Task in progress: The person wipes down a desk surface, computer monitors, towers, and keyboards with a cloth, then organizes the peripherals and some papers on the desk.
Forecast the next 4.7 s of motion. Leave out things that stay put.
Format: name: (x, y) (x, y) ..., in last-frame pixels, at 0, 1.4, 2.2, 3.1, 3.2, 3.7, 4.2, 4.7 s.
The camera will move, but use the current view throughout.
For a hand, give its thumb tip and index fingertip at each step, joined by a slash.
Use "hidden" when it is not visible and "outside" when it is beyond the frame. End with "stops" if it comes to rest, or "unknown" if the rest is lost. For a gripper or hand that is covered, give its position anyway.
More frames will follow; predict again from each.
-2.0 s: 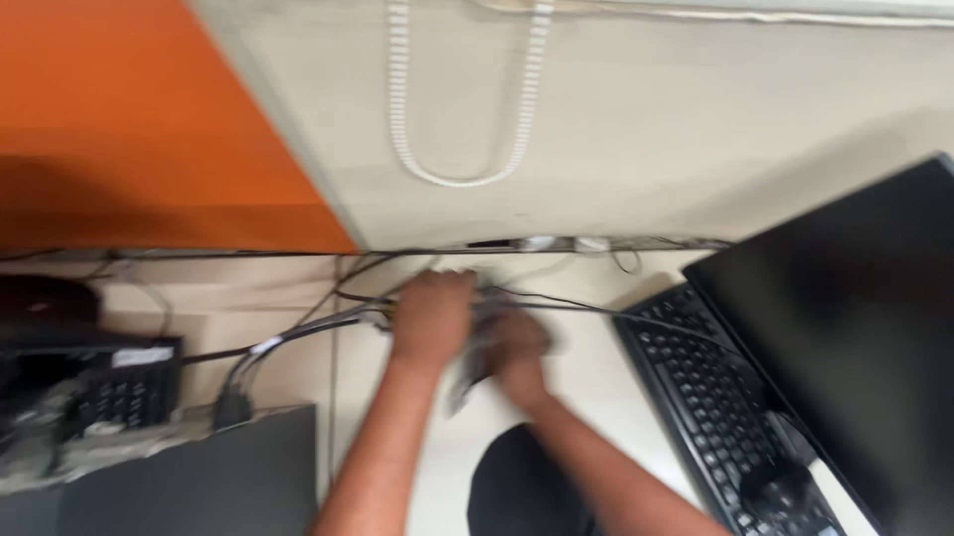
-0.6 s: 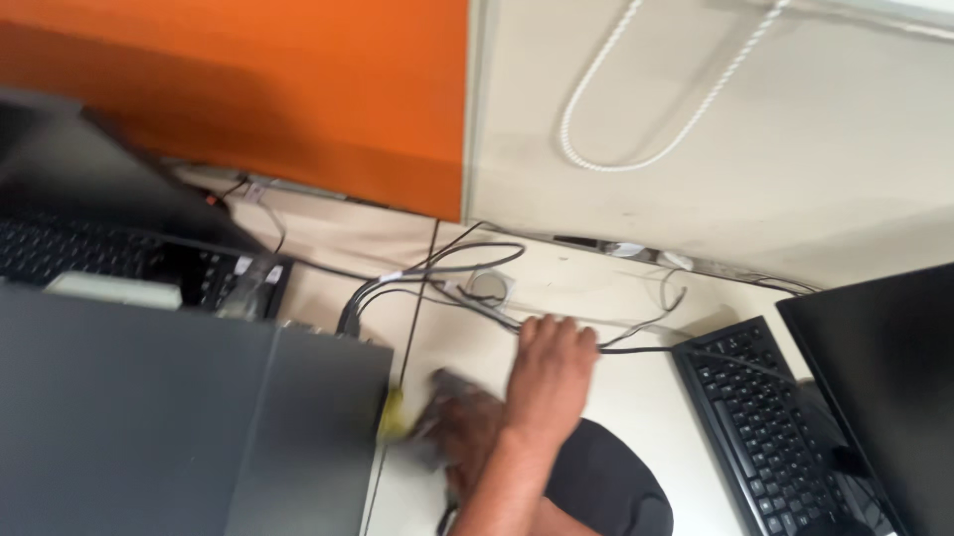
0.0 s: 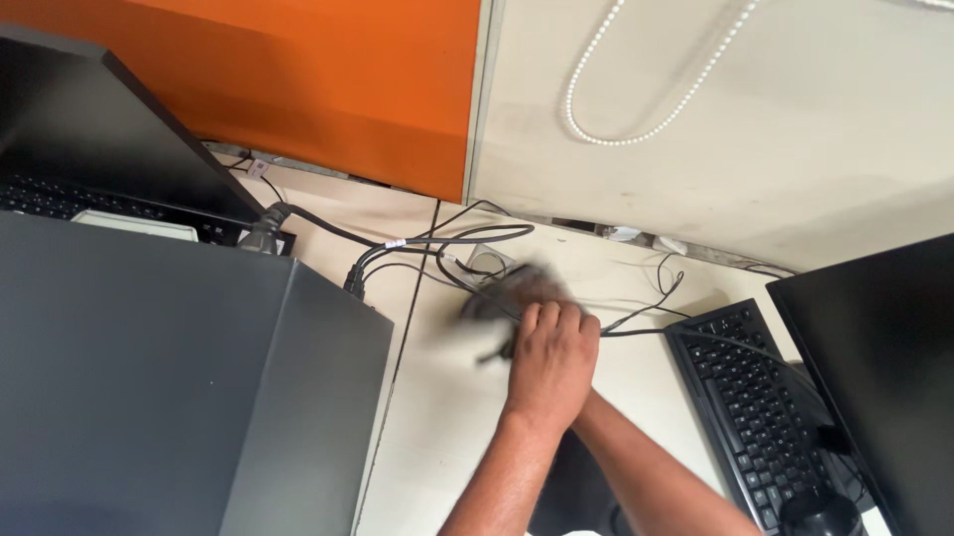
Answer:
grey and yellow cleaning cloth: (510, 298) (618, 298) (577, 338) outside outside outside (502, 427) (434, 350)
black mouse pad with wrist rest: (574, 491) (574, 491) (567, 510) outside outside (392, 493) outside (423, 509)
bunch of black cables: (544, 316) (536, 313) (507, 311) stops
left hand: (581, 341)/(581, 334) (551, 332)/(538, 305) (519, 522)/(497, 501) outside outside outside/(342, 501) outside (475, 495)/(439, 436)
right hand: (490, 349)/(499, 310) (603, 312)/(627, 274) (572, 358)/(561, 312) outside outside outside (492, 461)/(493, 411) (458, 366)/(412, 345)

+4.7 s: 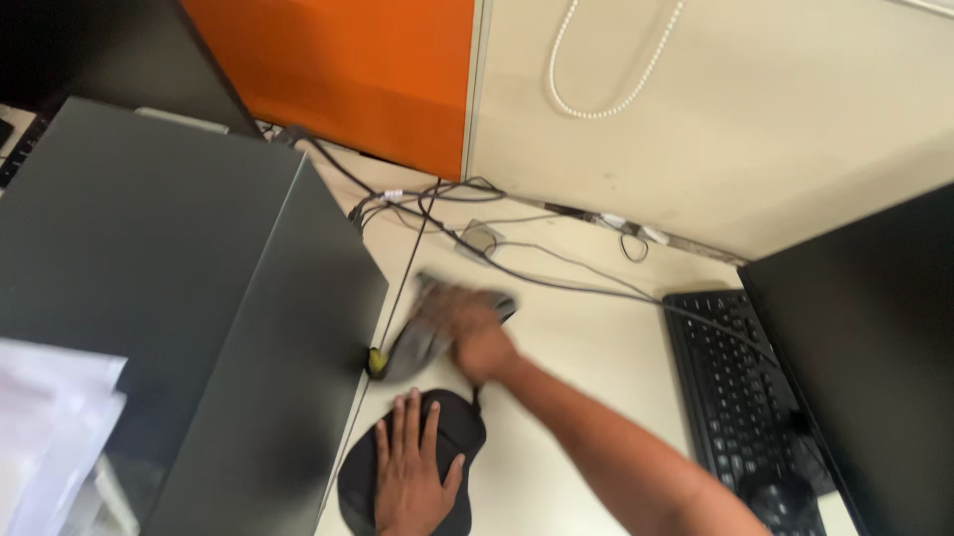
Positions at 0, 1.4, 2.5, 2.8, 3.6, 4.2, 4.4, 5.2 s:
grey and yellow cleaning cloth: (435, 320) (434, 336) (411, 227) (441, 327) outside outside outside outside
black mouse pad with wrist rest: (413, 462) (422, 429) (411, 412) (415, 412) hidden hidden hidden (534, 523)
black monitor: (872, 365) (872, 365) (872, 365) (872, 365) (872, 365) (878, 449) (848, 427) (567, 364)
black keyboard: (738, 417) (738, 417) (738, 417) (738, 417) (738, 417) (725, 462) (715, 460) (530, 451)
black wired mouse: (778, 499) (778, 499) (778, 499) (778, 499) (778, 499) (773, 516) (775, 506) (571, 504)
left hand: (462, 457)/(433, 400) (466, 421)/(431, 375) (460, 411)/(429, 371) (429, 416)/(409, 389) (794, 262)/(761, 240) (806, 201)/(753, 194) (727, 194)/(690, 190) (391, 168)/(397, 181)
right hand: (457, 338)/(416, 312) (440, 380)/(423, 326) (404, 251)/(422, 210) (450, 375)/(445, 320) outside outside outside outside/(719, 521)

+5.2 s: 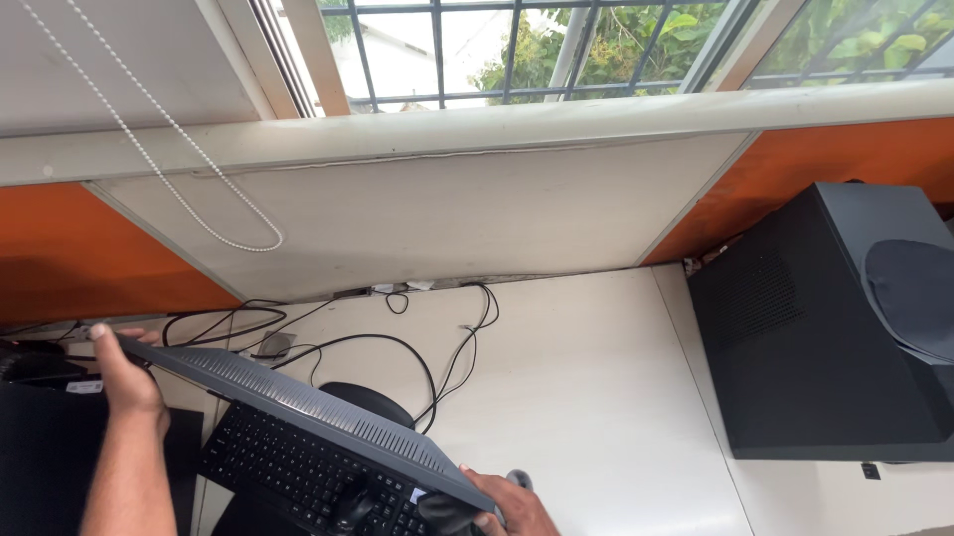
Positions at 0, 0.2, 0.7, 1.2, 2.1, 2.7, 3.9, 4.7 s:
grey and yellow cleaning cloth: (470, 511) (479, 520) (580, 393) (518, 383) (343, 330) (510, 380) (627, 305) (579, 320)
black monitor: (298, 409) (298, 416) (274, 432) stops
black keyboard: (313, 479) (315, 483) (404, 486) stops
bunch of black cables: (380, 339) (380, 339) (380, 339) (380, 339) (397, 316) (405, 331) (437, 361) (437, 361)
left hand: (102, 337)/(131, 335) (141, 327)/(99, 331) (595, 412)/(565, 361) (476, 370)/(459, 328) (408, 310)/(399, 313) (415, 324)/(407, 328) (533, 384)/(509, 357) (556, 431)/(531, 393)
right hand: (478, 508)/(466, 466) (501, 511)/(487, 483) (573, 389)/(559, 386) (529, 396)/(518, 347) (393, 346)/(373, 313) (510, 405)/(498, 371) (615, 302)/(632, 274) (560, 323)/(576, 284)

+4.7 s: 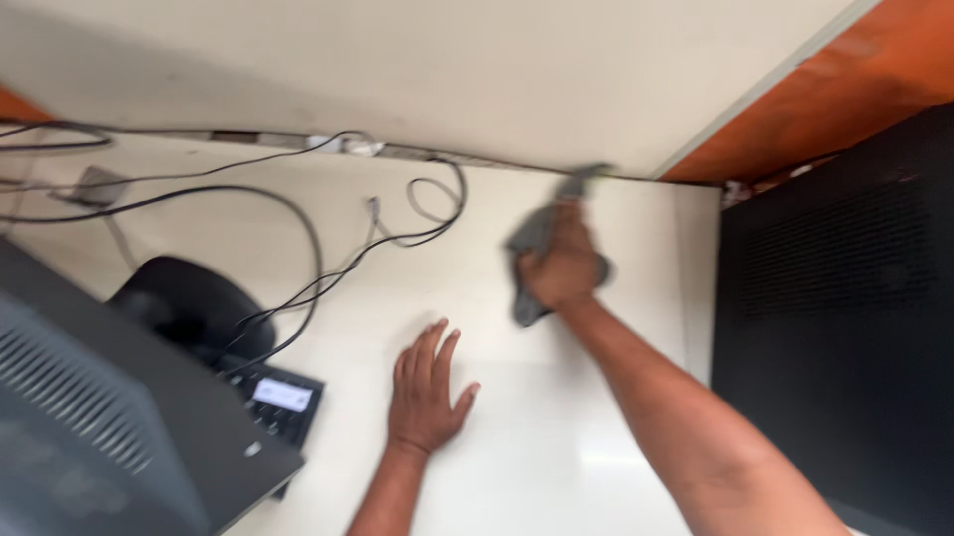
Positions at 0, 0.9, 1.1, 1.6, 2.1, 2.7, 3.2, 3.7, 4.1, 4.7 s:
grey and yellow cleaning cloth: (552, 250) (486, 514) (651, 524) outside (625, 494) (598, 297) (441, 440) (403, 470) (313, 500) (18, 514)
left hand: (475, 385)/(453, 331) (442, 472)/(402, 406) (445, 483)/(417, 417) (446, 481)/(434, 422) (452, 485)/(441, 422) (425, 445)/(422, 415) (451, 510)/(438, 475) (396, 500)/(353, 469) (271, 524)/(258, 487) outside
right hand: (526, 248)/(561, 199) (480, 520)/(485, 463) (626, 517)/(670, 476) outside/(622, 510) (620, 486)/(671, 464) (586, 293)/(628, 259) (441, 494)/(440, 450) (403, 430)/(396, 398) (402, 432)/(406, 372) (445, 373)/(450, 368)

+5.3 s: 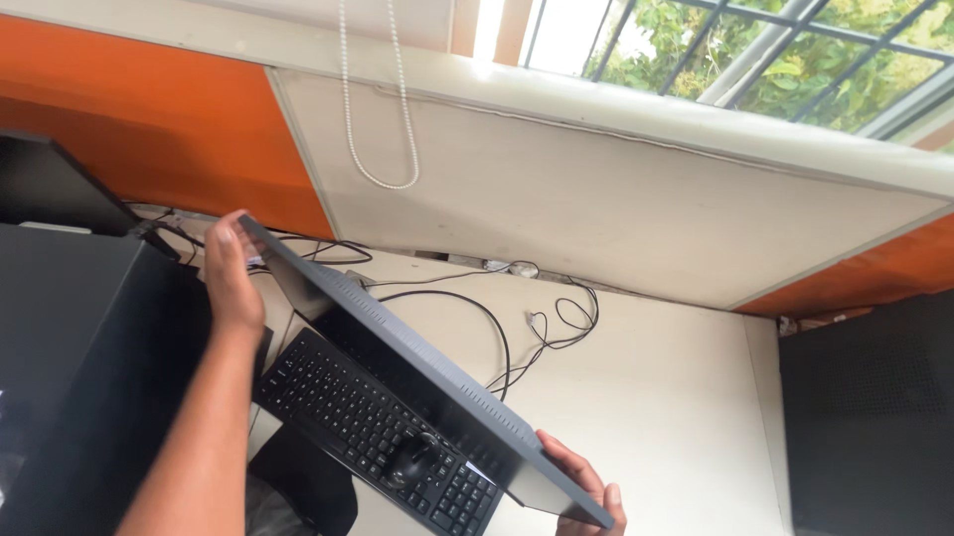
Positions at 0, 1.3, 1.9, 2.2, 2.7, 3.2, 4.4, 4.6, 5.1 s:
grey and yellow cleaning cloth: (268, 511) (268, 511) (268, 511) (268, 511) (268, 511) (268, 511) (466, 465) (477, 445) (639, 438)
black monitor: (410, 365) (598, 288) (594, 275) stops
black keyboard: (380, 435) (380, 435) (380, 435) (468, 420) (522, 375) (551, 352) (551, 352) (551, 349) (543, 353)
black wired mouse: (411, 460) (411, 460) (411, 460) (512, 439) (568, 393) (589, 356) stops
left hand: (225, 233)/(258, 227) (412, 201)/(417, 198) (366, 284)/(371, 289) (353, 380)/(316, 381) (416, 335)/(409, 328) (436, 339)/(410, 321) (443, 431)/(436, 380) (481, 376)/(512, 324) (500, 392)/(530, 317)
right hand: (619, 487)/(548, 452) (819, 296)/(774, 290) (789, 374)/(743, 373) (592, 436)/(579, 454) (645, 397)/(641, 399) (683, 362)/(676, 356) (424, 505)/(437, 451) (441, 474)/(447, 430) (604, 439)/(638, 408)

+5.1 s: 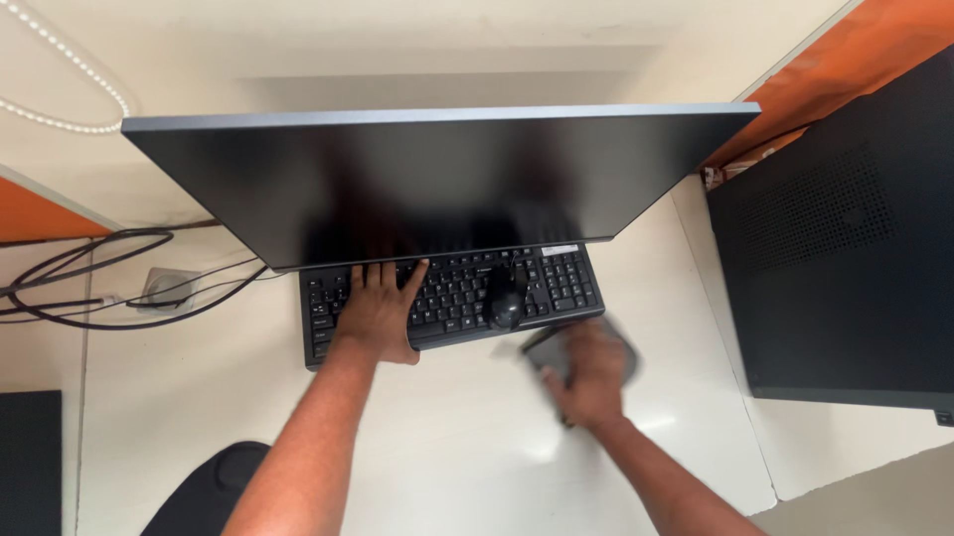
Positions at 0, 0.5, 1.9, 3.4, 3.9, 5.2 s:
grey and yellow cleaning cloth: (578, 357) (407, 396) (635, 282) (425, 482) (437, 501) (508, 461)
black mouse pad with wrist rest: (209, 494) (209, 494) hidden outside outside outside
left hand: (409, 362)/(421, 261) (412, 358)/(418, 257) (631, 393)/(606, 336) outside/(256, 515) outside (363, 529)/(351, 481)
right hand: (542, 370)/(570, 325) (397, 423)/(387, 385) (618, 290)/(617, 258) (375, 535)/(381, 477) (384, 533)/(398, 485) (510, 482)/(488, 447)

